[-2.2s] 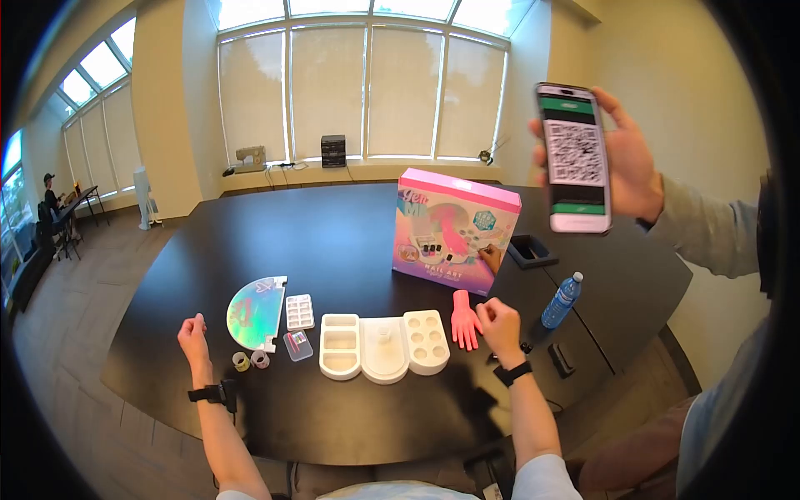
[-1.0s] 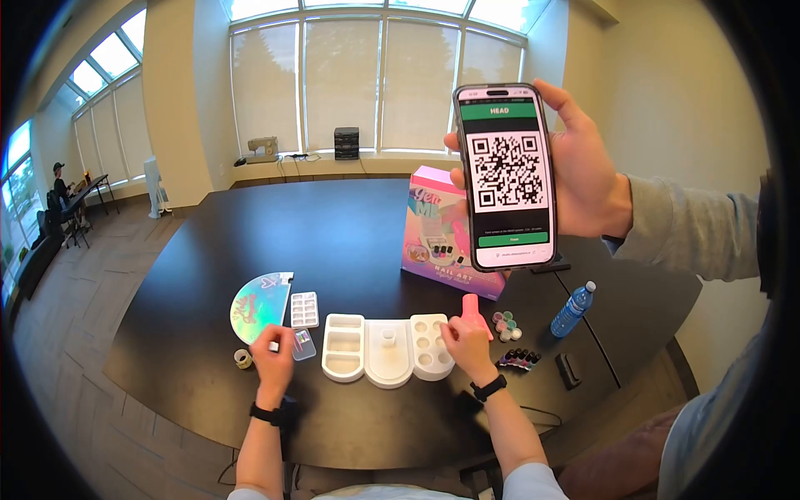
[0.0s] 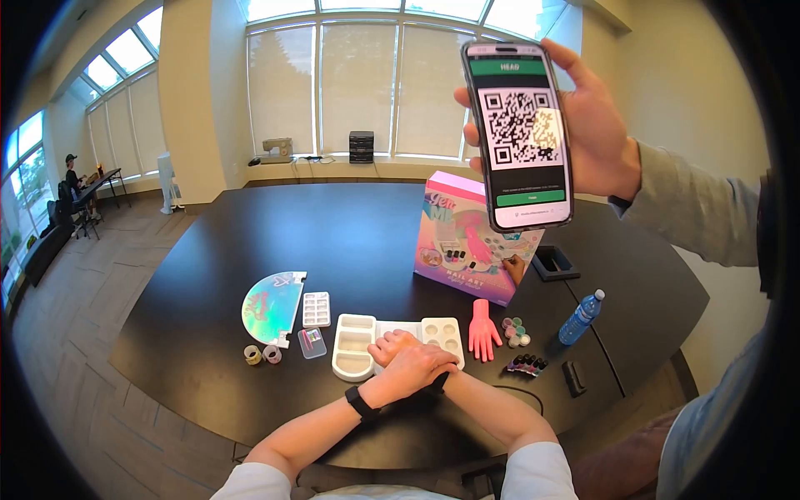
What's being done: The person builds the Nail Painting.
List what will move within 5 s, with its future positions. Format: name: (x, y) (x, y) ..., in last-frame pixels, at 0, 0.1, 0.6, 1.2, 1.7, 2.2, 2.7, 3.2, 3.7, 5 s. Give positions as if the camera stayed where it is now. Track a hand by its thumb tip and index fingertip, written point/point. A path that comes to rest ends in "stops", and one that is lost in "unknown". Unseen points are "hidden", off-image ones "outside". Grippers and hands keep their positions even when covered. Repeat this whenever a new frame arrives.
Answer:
left hand: (452, 368)/(453, 359) (450, 359)/(448, 352) (449, 360)/(452, 352) (439, 350)/(438, 347) (441, 362)/(444, 353) (438, 355)/(443, 350) (437, 364)/(442, 358) (439, 381)/(446, 371) (437, 414)/(455, 398) (443, 406)/(438, 397)
right hand: (542, 40)/(465, 63) (534, 62)/(469, 83) (540, 76)/(473, 102) (539, 35)/(438, 50) (545, 50)/(467, 74) (533, 75)/(470, 97) (535, 35)/(443, 61) (538, 28)/(436, 57) (538, 62)/(462, 89) (528, 11)/(413, 42)

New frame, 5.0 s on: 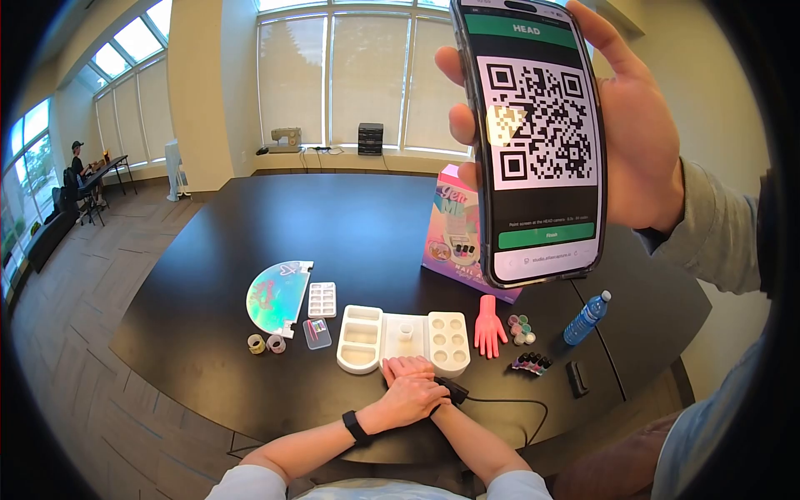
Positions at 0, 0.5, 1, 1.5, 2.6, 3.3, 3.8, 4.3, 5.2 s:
left hand: (447, 401)/(443, 392) (451, 384)/(440, 380) (448, 363)/(436, 363) (446, 354)/(435, 355) (436, 405)/(438, 393) (443, 377)/(433, 376) (445, 366)/(435, 366) (446, 371)/(433, 371) (454, 377)/(442, 376)
right hand: (558, 6)/(444, 27) (548, 38)/(456, 57) (540, 83)/(474, 105) (541, 84)/(471, 104) (557, 58)/(475, 79) (556, 34)/(446, 47) (539, 61)/(449, 85) (456, 359)/(450, 355) (377, 369)/(383, 375)

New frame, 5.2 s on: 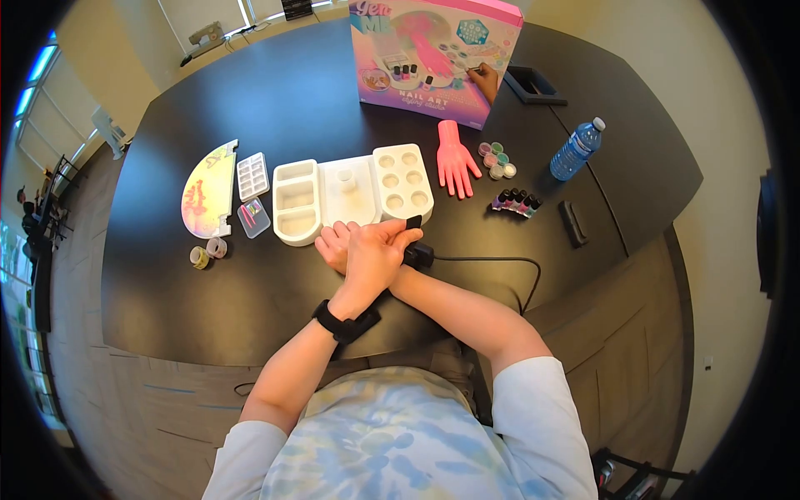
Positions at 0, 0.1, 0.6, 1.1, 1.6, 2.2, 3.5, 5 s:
left hand: (417, 232)/(402, 233) (409, 229)/(395, 230) (409, 237)/(402, 222) (392, 265)/(406, 253) (390, 299)/(412, 259) (398, 305)/(420, 267) (167, 212)/(170, 215) (167, 208)/(176, 214)
right hand: (330, 238)/(337, 243) (328, 239)/(337, 244) (327, 243)/(340, 242) (313, 228)/(327, 228) (288, 242)/(310, 239) (291, 255)/(310, 250) (236, 108)/(244, 93) (226, 156)/(238, 145)

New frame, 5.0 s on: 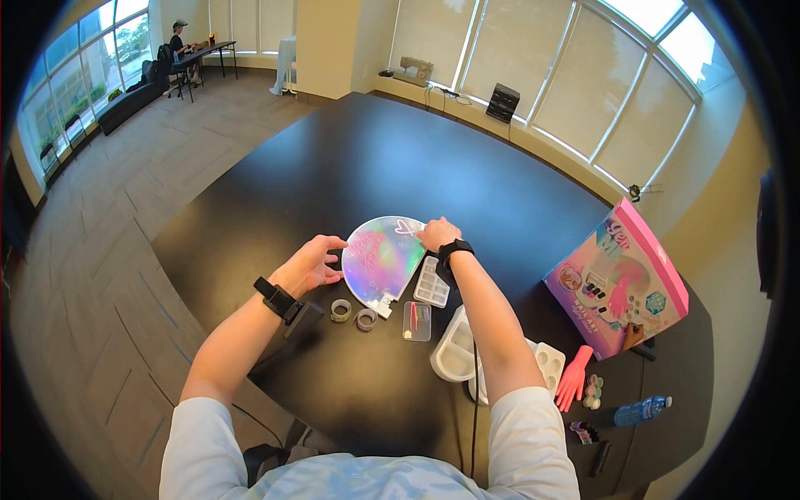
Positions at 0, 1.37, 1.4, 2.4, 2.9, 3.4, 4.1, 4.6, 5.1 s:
iridescent semicircular panel: (381, 261) (574, 316) (571, 315) (534, 322) stops
left hand: (344, 240)/(339, 243) (459, 382)/(483, 359) (456, 381)/(482, 357) (452, 387)/(481, 361) stops
right hand: (415, 232)/(428, 229) (600, 309)/(606, 299) (596, 309)/(602, 297) (556, 318)/(561, 306) (552, 320)/(558, 304) (551, 321)/(554, 299) (617, 341)/(614, 331) (640, 400)/(643, 389) (651, 414)/(654, 406)

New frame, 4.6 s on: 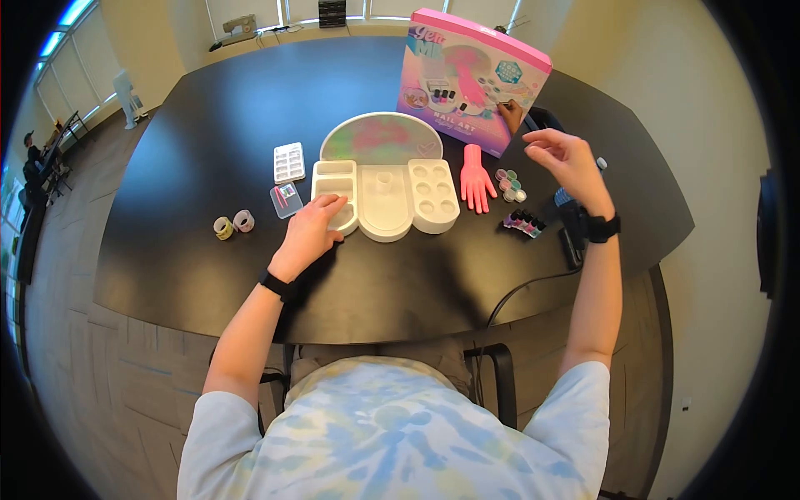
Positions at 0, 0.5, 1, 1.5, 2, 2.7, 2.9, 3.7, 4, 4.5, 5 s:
pink practice hand: (474, 176) (474, 176) (474, 176) (470, 170) (470, 175) (389, 182) (387, 183) stops
left hand: (338, 233)/(345, 197) (338, 233)/(344, 195) (337, 233)/(342, 195) (338, 233)/(343, 194) (338, 234)/(343, 194) (386, 168)/(383, 162) (385, 172)/(379, 168) (379, 177)/(371, 169) (381, 176)/(371, 168) (382, 175)/(369, 170) (301, 139)/(274, 147)
right hand: (532, 147)/(530, 137) (550, 149)/(550, 142) (447, 181)/(445, 184) (465, 158)/(484, 147) (462, 160)/(483, 153) (381, 159)/(379, 154) (381, 163)/(384, 157) stops

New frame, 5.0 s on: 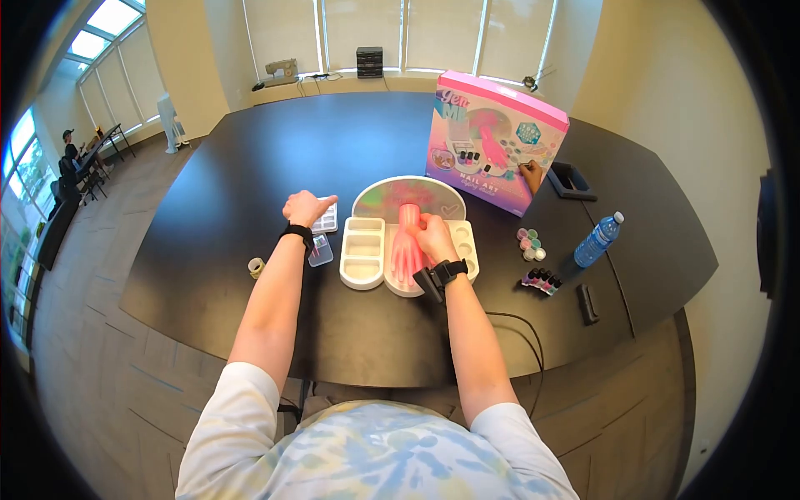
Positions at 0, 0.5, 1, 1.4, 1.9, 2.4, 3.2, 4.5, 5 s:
white compartment nail case: (325, 216) (325, 201) (361, 188) (364, 206) stops
yellow tape roll: (256, 267) (256, 267) (256, 267) (256, 267) (256, 267) (256, 267) hidden (255, 256) (354, 240)
left hand: (335, 194)/(310, 199) (338, 199)/(312, 196) (372, 202)/(340, 180) (351, 204)/(345, 195) (348, 211)/(346, 206) (348, 213)/(344, 208) (300, 203)/(301, 198) (259, 261)/(258, 244) (350, 247)/(348, 229)
right hand: (407, 224)/(414, 215) (407, 225)/(417, 215) (372, 192)/(382, 184) (381, 197)/(384, 192) (383, 202)/(386, 198) (382, 205)/(384, 203) (439, 218)/(438, 218) (420, 238)/(420, 238) (360, 238)/(367, 231)

